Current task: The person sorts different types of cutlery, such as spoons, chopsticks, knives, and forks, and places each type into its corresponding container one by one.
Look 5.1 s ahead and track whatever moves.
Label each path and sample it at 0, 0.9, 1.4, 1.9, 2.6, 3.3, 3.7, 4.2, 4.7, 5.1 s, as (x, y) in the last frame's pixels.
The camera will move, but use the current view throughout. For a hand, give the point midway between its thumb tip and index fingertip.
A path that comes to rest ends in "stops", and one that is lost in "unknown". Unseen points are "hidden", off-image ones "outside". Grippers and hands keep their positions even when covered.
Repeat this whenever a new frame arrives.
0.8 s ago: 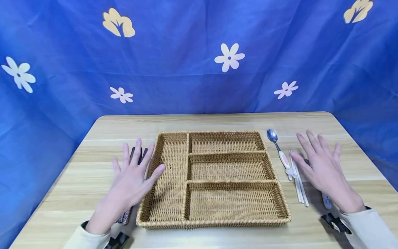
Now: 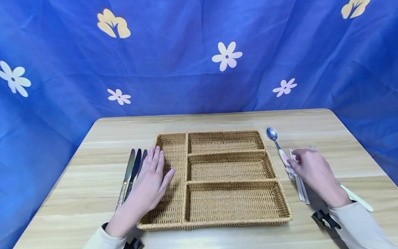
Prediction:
fork with mint green handle: hidden (331, 178) (333, 180) (334, 179) (331, 172) (280, 166) (265, 170) (237, 190) (232, 198) (230, 201)
right hand: (282, 161) (325, 182) (336, 195) (335, 195) (326, 180) (275, 172) (264, 175) (240, 193) (230, 201) (226, 203)

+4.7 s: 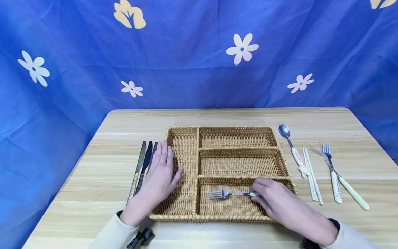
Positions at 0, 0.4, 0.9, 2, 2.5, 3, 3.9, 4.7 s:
left hand: (166, 158) (166, 157) (166, 158) (169, 156) (173, 157) stops
right hand: (240, 197) (236, 200) (246, 197) (249, 192) (244, 194) (288, 177) (331, 184) (327, 190)

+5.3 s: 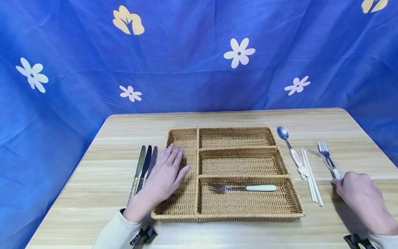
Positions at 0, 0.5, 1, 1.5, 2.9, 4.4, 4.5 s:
fork with white patterned handle: (335, 171) (330, 155) (310, 148) (299, 151) (275, 162) (249, 189) (251, 194)
right hand: (332, 185) (330, 171) (312, 157) (300, 158) (278, 167) (257, 191) (254, 194)

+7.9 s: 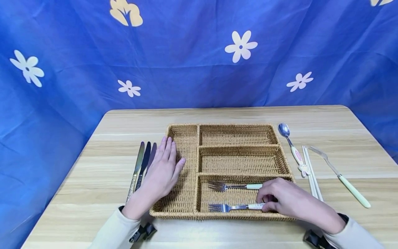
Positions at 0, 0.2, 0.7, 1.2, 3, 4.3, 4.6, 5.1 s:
fork with mint green handle: (338, 175) (338, 175) (338, 175) (338, 175) (340, 173) (282, 175) (270, 181) (248, 190)
right hand: (249, 209) (249, 208) (249, 202) (303, 176) (343, 187) (286, 180) (275, 182) (256, 190)

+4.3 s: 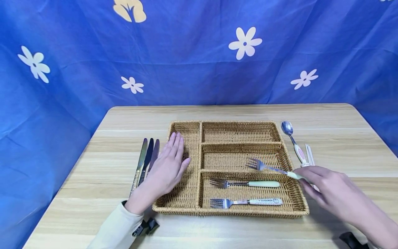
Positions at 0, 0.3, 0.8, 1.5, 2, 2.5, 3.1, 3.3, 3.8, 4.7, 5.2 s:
fork with mint green handle: (284, 172) (272, 178) (251, 187) (247, 191) (246, 193) stops
right hand: (288, 178) (277, 180) (258, 187) (256, 195) (255, 198) (256, 197) (257, 197) (258, 197) (259, 197) (264, 172) (277, 162)

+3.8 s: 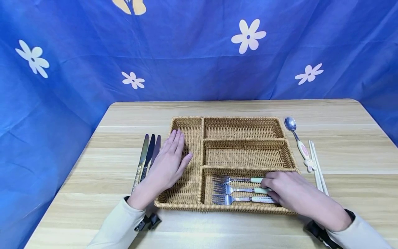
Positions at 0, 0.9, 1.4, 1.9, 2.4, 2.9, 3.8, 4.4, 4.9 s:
white chopstick: (321, 169) (321, 169) (321, 169) (321, 169) (321, 169) (321, 169) (324, 174) (325, 173) (322, 153)
right hand: (261, 194) (267, 169) (280, 159) (287, 158) (298, 162) (314, 178) (318, 186) (318, 183) (330, 167)

